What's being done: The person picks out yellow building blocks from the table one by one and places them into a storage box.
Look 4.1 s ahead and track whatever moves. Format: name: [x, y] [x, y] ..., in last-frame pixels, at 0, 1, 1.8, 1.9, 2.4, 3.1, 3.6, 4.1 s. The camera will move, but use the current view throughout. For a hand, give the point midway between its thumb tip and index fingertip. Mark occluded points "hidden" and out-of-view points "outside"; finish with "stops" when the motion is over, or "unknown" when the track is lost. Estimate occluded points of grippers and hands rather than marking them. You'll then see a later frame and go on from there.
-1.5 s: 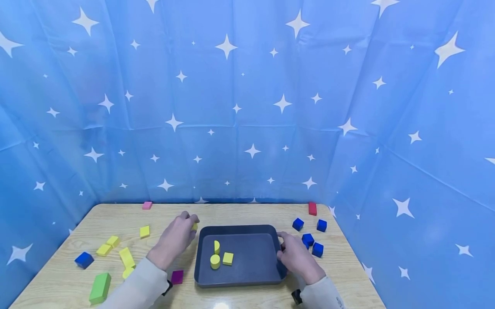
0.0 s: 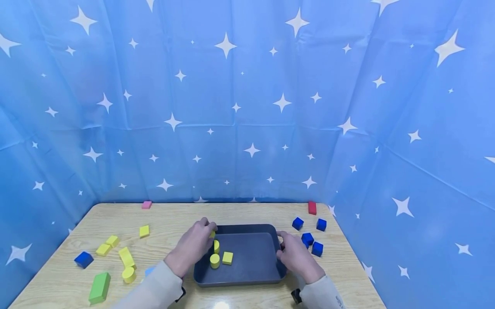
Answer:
yellow cube block: [211, 233] [207, 243] stops
left hand: [220, 236] [216, 236] [192, 232] [187, 232] [164, 229] [154, 230] stops

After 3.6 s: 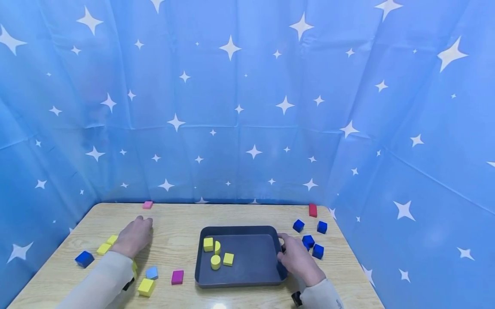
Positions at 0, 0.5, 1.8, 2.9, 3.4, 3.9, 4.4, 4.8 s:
flat yellow rectangular block: hidden hidden hidden [194, 231] [204, 237] [217, 243] [230, 255] [240, 260]
left hand: [154, 231] [154, 230] [169, 228] [202, 232] [214, 238] [228, 245] [242, 258] [251, 263]

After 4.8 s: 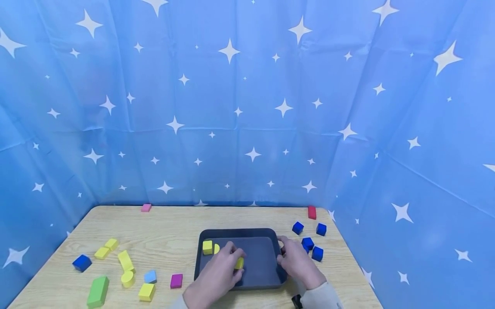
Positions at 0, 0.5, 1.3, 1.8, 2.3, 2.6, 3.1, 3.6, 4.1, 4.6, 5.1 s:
flat yellow rectangular block: [239, 263] [245, 273] stops
yellow cylinder block: [128, 278] [128, 278] [128, 278] [128, 278] [128, 278] [128, 278] [128, 278] [128, 278] [131, 273] [134, 272] [137, 273]
left hand: [251, 266] [256, 271] [239, 260] [212, 247] [188, 243] [177, 247] [152, 262] [144, 271] [145, 277] stops

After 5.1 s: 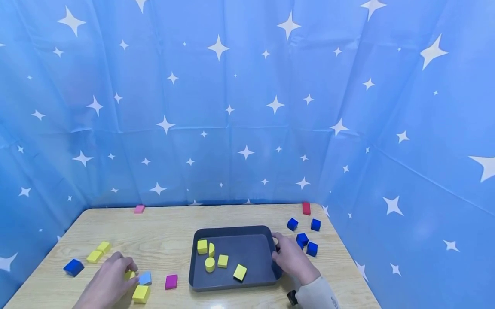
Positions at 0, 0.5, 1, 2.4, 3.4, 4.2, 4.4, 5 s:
yellow cylinder block: [130, 276] [131, 270] [140, 259] [174, 243] [201, 240] [220, 256] [222, 262] [224, 272]
left hand: [142, 280] [143, 273] [155, 262] [187, 244] [213, 243] [232, 260] [234, 266] [235, 273]

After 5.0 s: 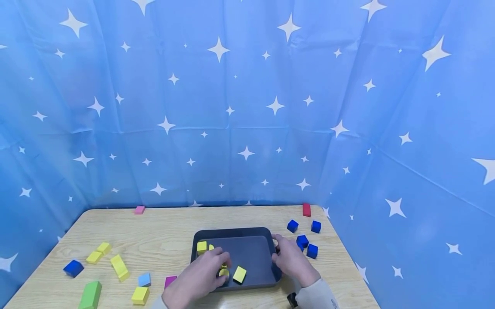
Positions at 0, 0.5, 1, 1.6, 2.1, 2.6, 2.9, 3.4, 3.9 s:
left hand: [234, 275] [234, 274] [228, 265] [210, 257] [189, 259] [165, 270] [159, 281] [158, 290] [160, 287]

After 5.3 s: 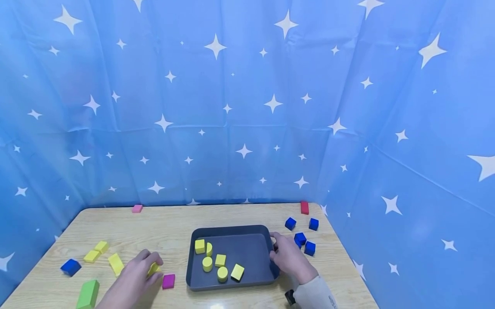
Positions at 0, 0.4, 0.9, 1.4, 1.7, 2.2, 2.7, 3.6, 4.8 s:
yellow cube block: [152, 270] [160, 264] [167, 257] [176, 254] [184, 255] [193, 255] [197, 255] stops
left hand: [169, 272] [175, 265] [181, 260] [190, 257] [196, 257] [205, 259] [208, 258] [202, 257] [164, 253]

